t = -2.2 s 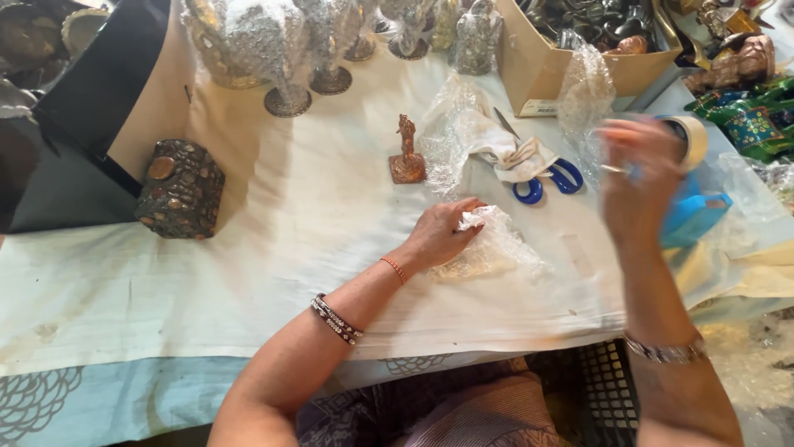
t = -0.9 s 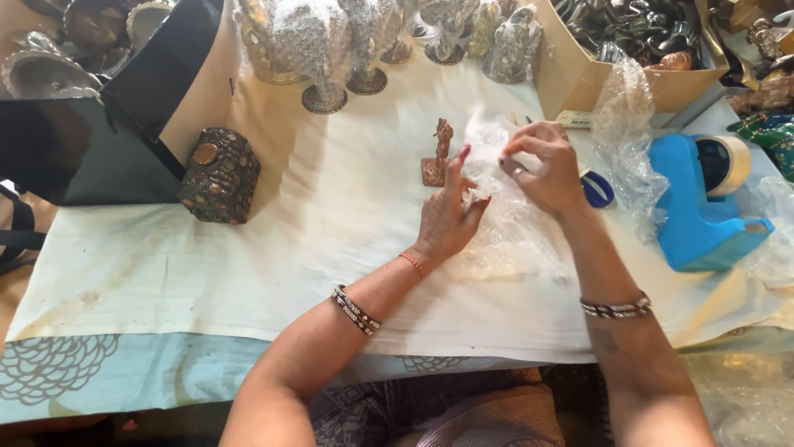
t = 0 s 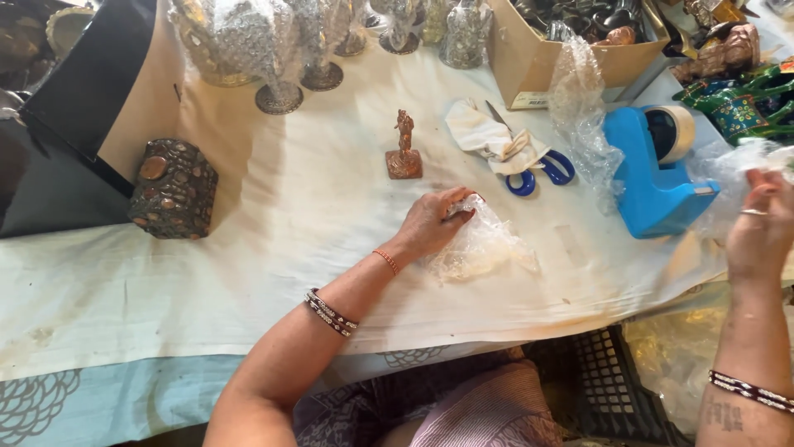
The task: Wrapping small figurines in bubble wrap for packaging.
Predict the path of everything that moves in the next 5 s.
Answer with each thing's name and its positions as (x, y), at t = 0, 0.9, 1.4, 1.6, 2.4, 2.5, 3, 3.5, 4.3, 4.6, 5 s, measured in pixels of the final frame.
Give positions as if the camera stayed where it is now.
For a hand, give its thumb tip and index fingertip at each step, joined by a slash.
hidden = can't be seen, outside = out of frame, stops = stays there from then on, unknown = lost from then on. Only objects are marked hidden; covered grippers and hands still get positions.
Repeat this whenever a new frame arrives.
clear bubble wrap sheet: (484, 243) (472, 230) (468, 220) (468, 217) (453, 145) (454, 133) (407, 152) (410, 194) (394, 198) (397, 208) (397, 193)
white cloth rag: (496, 139) (496, 139) (465, 128) (484, 126) (507, 151) stops
blue-handled scissors: (531, 161) (531, 161) (522, 167) (548, 167) stops
left hand: (472, 211)/(476, 196) (458, 197)/(458, 187) (447, 183)/(444, 173) (448, 181)/(444, 172) (430, 159)/(401, 122) (428, 165)/(395, 125) (339, 144)/(338, 144) (390, 185)/(397, 188) (406, 169)/(398, 148) (416, 180)/(409, 178) (369, 146)/(365, 147)
right hand: (768, 187)/(759, 166) (673, 140)/(661, 137) (492, 152)/(483, 138) (512, 150)/(499, 137) (464, 150)/(455, 162) (467, 140)/(456, 154) (472, 142)/(470, 142) (447, 166)/(455, 161) (447, 178)/(441, 155) (432, 182)/(436, 152) (441, 169)/(443, 151)

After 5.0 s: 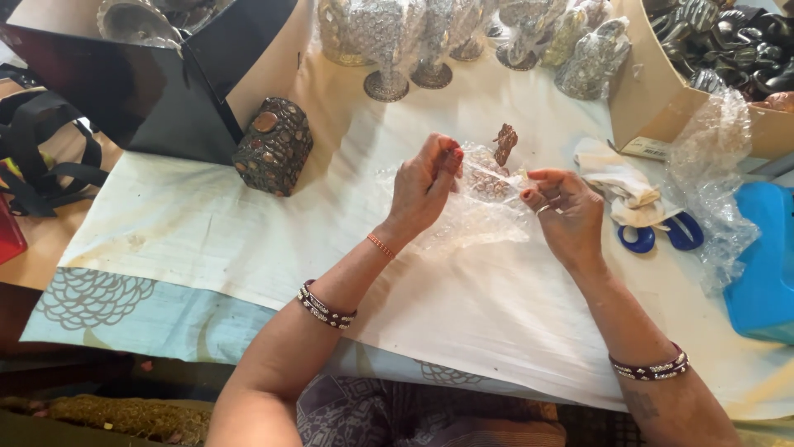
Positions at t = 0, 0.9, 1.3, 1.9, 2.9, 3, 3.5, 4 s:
clear bubble wrap sheet: (474, 205) (476, 209) (474, 211) (469, 208) (470, 203) (469, 195) (501, 180) (491, 182)
left hand: (460, 152)/(456, 152) (488, 181)/(474, 156) (483, 175)/(478, 170) (465, 155)/(460, 159) (426, 132)/(427, 147) (423, 130)/(411, 124) (501, 226)/(544, 194) (471, 177)/(483, 168)
right hand: (525, 192)/(533, 174) (519, 209)/(516, 191) (519, 199)/(514, 201) (516, 196)/(513, 191) (572, 165)/(566, 173) (570, 167)/(568, 169) (584, 173)/(580, 159) (529, 194)/(539, 172)

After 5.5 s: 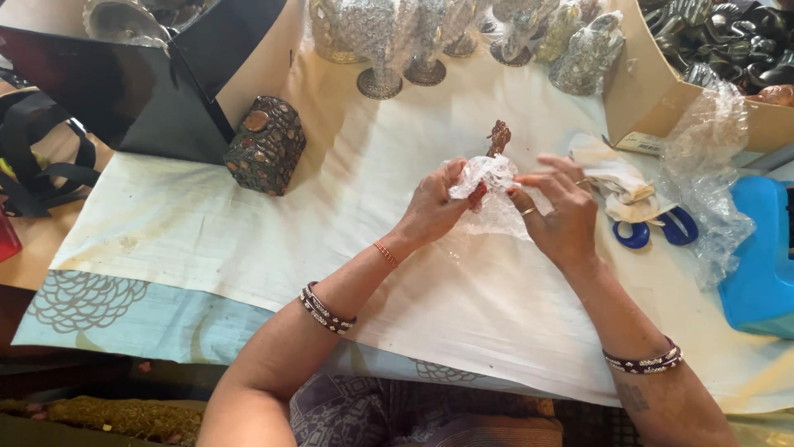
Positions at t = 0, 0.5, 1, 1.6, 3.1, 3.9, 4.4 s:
clear bubble wrap sheet: (489, 196) (486, 207) (494, 212) (501, 225) (471, 189) (469, 199) (455, 196)
small copper figurine: (496, 147) (496, 147) (496, 147) (496, 147) (581, 153) (580, 178) (580, 178)
left hand: (487, 186)/(482, 181) (494, 202)/(486, 196) (494, 204)/(483, 206) (501, 220)/(489, 221) (478, 228)/(512, 188) (440, 176)/(403, 113) (380, 142)/(358, 88)
right hand: (510, 190)/(529, 172) (509, 192)/(514, 187) (525, 178)/(523, 175) (526, 185)/(524, 184) (588, 162)/(606, 133) (472, 244)/(472, 193) (477, 244)/(483, 191)

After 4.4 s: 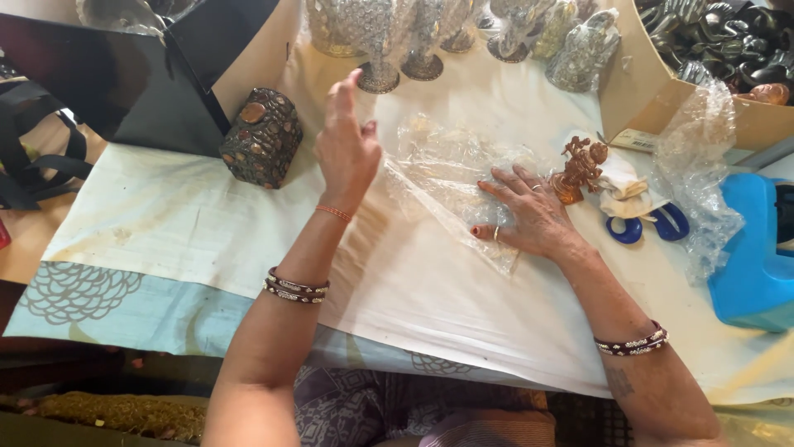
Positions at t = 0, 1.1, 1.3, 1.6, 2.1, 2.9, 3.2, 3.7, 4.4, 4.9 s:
clear bubble wrap sheet: (454, 189) (480, 181) (480, 181) (478, 198) (432, 150) (484, 164) (481, 176) (498, 185) (486, 195) (487, 199)
small copper figurine: (577, 170) (577, 170) (577, 170) (568, 179) (580, 175) (568, 162) (564, 162) (574, 144) (485, 199) (492, 194)
left hand: (381, 134)/(360, 79) (490, 214)/(486, 212) (492, 225)/(492, 212) (491, 210)/(487, 181) (447, 197)/(436, 165) (478, 218)/(475, 206) (469, 237)/(469, 211) (487, 240)/(498, 232) (468, 216)/(473, 206) (466, 241)/(474, 230)
right hand: (475, 237)/(481, 185) (444, 266)/(449, 238) (446, 264)/(448, 234) (529, 174)/(563, 148) (578, 168)/(599, 139) (559, 179)/(581, 139) (551, 178)/(560, 153) (576, 150)/(583, 135) (499, 219)/(496, 188) (509, 204)/(513, 182)

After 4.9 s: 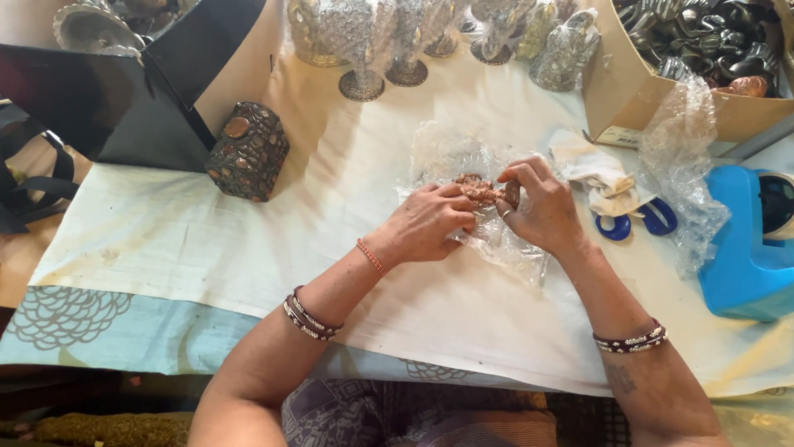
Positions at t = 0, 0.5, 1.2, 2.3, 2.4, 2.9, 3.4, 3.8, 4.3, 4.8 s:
clear bubble wrap sheet: (479, 199) (480, 197) (478, 206) stops
small copper figurine: (484, 194) (476, 196) (478, 194) (470, 180) (469, 181) (470, 178) (473, 193) stops
left hand: (459, 242)/(467, 230) (415, 181)/(423, 183) (478, 252)/(472, 231) (445, 171)/(451, 175) (445, 170)/(452, 176) (429, 154)/(446, 173) (444, 160)/(436, 143) (473, 288)/(466, 247) (452, 268)/(465, 249) (458, 286)/(461, 273)
right hand: (501, 203)/(504, 181) (497, 211)/(493, 196) (500, 219)/(491, 193) (491, 220)/(499, 154) (486, 221)/(500, 155) (488, 214)/(511, 161) (492, 223)/(506, 174) (498, 232)/(507, 185) (495, 218)/(491, 194) (499, 202)/(493, 196)

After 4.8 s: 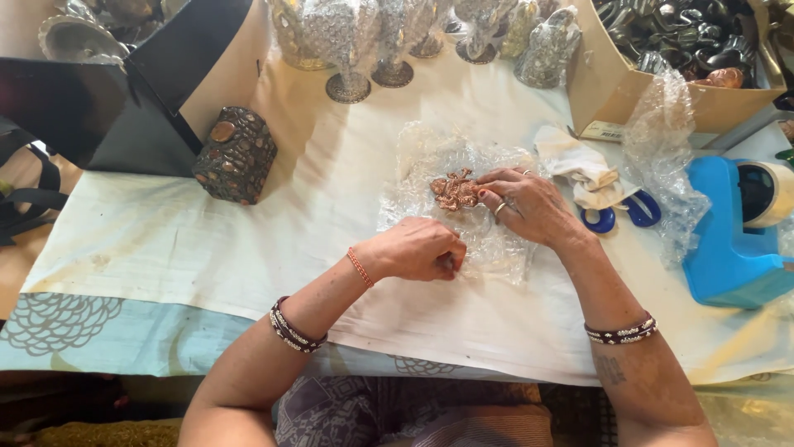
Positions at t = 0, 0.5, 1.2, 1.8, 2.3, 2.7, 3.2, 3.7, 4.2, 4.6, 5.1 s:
clear bubble wrap sheet: (459, 205) (468, 176) (457, 167) (475, 182) (464, 176) (465, 178) (467, 185) (454, 185) (462, 191) (452, 187) (439, 187)
small copper figurine: (463, 191) (472, 195) (468, 193) (465, 192) (461, 190) (462, 189) (467, 195) (461, 193) (467, 193) (460, 193) (447, 190)
left hand: (447, 280)/(449, 268) (470, 181)/(466, 168) (508, 188)/(516, 169) (444, 190)/(440, 167) (441, 162)/(436, 153) (467, 157)/(472, 126) (453, 185)/(460, 189) (457, 215)/(468, 195) (458, 215)/(468, 196) (460, 214)/(464, 200) (420, 176)/(390, 161)
right hand: (485, 197)/(479, 191) (500, 172)/(479, 176) (495, 188)/(491, 175) (545, 147)/(544, 144) (486, 198)/(481, 189) (485, 200)/(480, 191) (483, 207)/(478, 195) (485, 197)/(484, 159) (517, 176)/(507, 172) (485, 199)/(476, 178) (472, 210)/(468, 200)

